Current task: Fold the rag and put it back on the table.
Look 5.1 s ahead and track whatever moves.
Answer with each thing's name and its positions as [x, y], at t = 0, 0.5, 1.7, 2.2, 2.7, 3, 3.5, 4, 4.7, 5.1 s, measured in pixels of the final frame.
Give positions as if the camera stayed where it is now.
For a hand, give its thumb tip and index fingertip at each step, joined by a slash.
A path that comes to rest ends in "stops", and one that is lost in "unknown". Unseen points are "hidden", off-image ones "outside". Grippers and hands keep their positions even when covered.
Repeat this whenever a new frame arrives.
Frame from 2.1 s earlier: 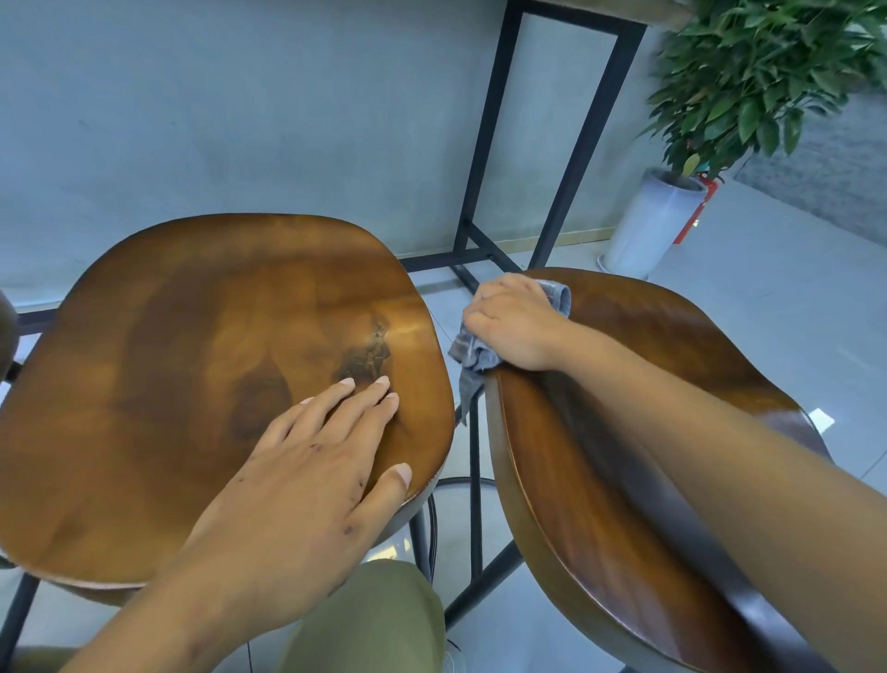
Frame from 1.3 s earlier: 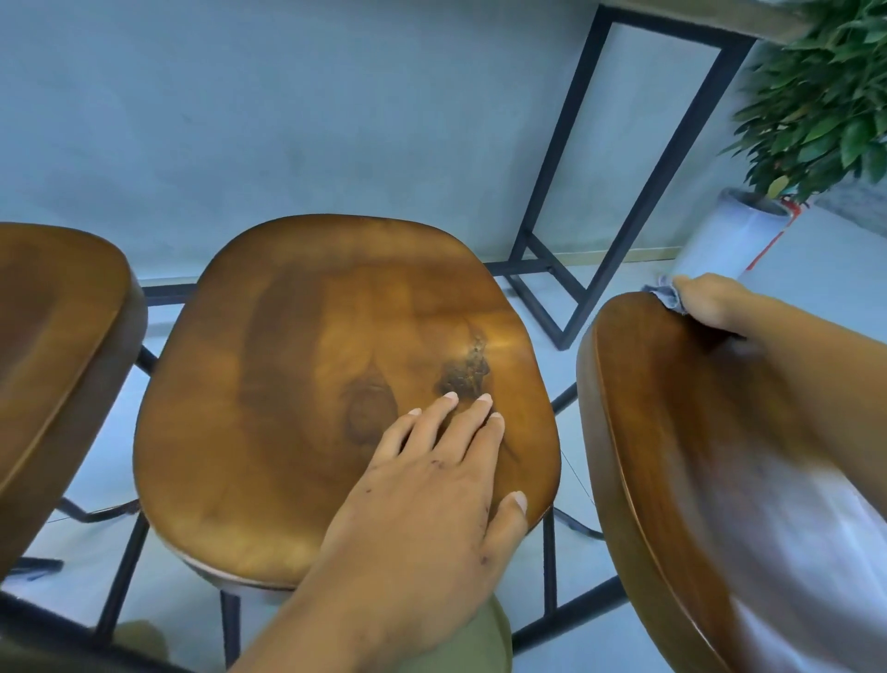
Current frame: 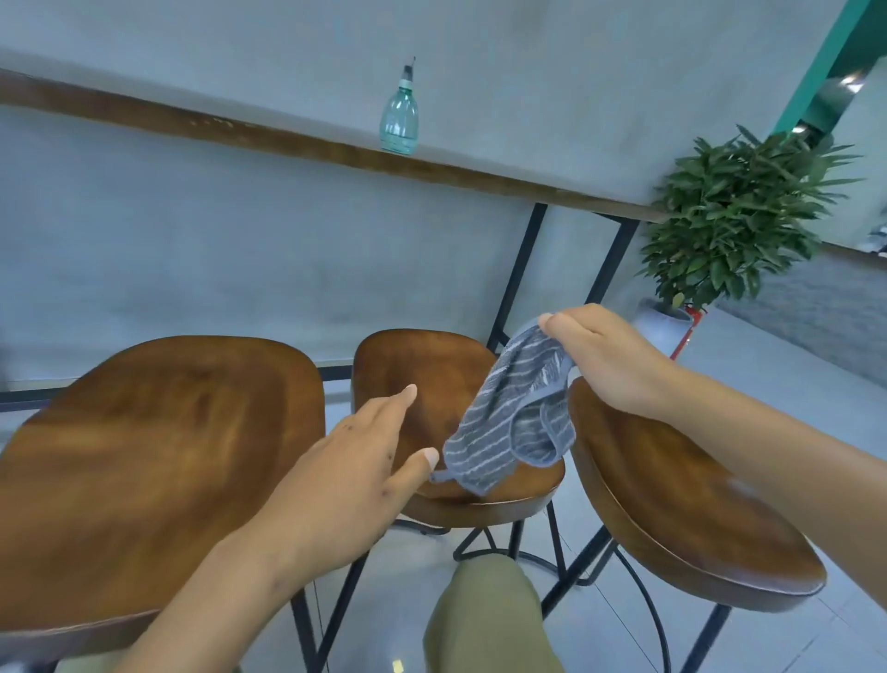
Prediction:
gray striped rag: [513, 409] [461, 428] [527, 340] [472, 372] [450, 319] [472, 298] [445, 385] [436, 403] [437, 426] [432, 429]
left hand: [438, 440]/[421, 368] [439, 425]/[413, 399] [514, 371]/[497, 356] [428, 316]/[415, 322] [410, 251]/[404, 248] [428, 230]/[418, 230] [427, 301]/[418, 301] [398, 341]/[400, 342] [389, 431]/[388, 431] [363, 372]/[364, 379]
right hand: [544, 317]/[574, 350] [502, 327]/[472, 358] [607, 234]/[578, 227] [561, 304]/[544, 319] [530, 278]/[513, 281] [565, 288]/[545, 272] [532, 337]/[524, 350] [507, 370]/[500, 372] [507, 459]/[492, 447] [499, 394]/[493, 395]

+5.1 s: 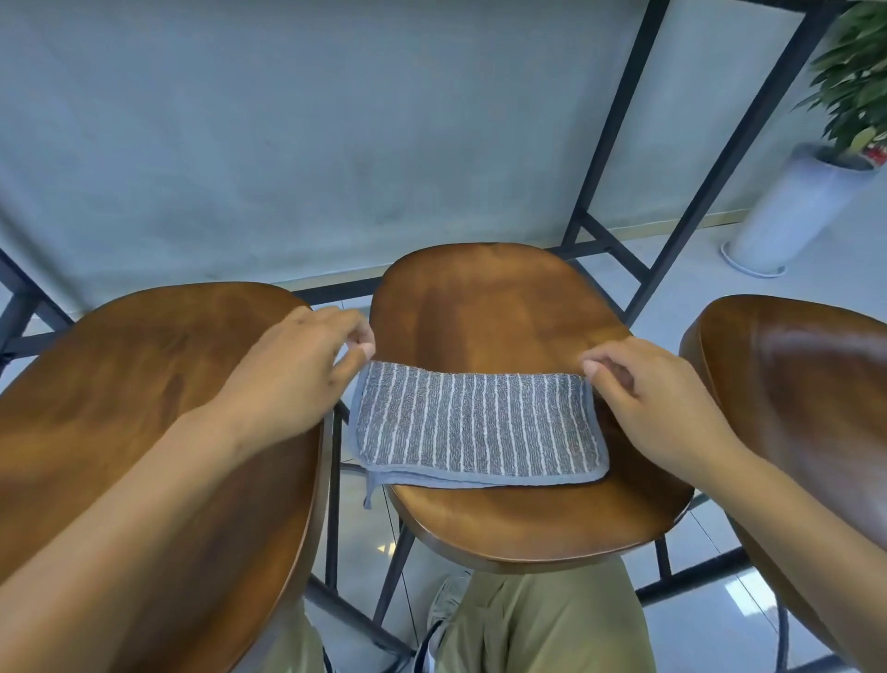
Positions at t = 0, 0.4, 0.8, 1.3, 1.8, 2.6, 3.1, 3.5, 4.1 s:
gray striped rag: [478, 426] [480, 427] [483, 426] [470, 651] outside [259, 600] [209, 246] outside hidden
left hand: [367, 345]/[370, 355] [387, 350]/[374, 361] [374, 371]/[362, 386] [141, 589]/[133, 627] outside [261, 439]/[289, 490] [151, 146]/[250, 194] unknown
right hand: [588, 363]/[576, 361] [552, 364]/[555, 372] [580, 376]/[582, 388] [682, 458]/[666, 468] outside [229, 505]/[241, 395] [249, 240]/[255, 155] outside unknown

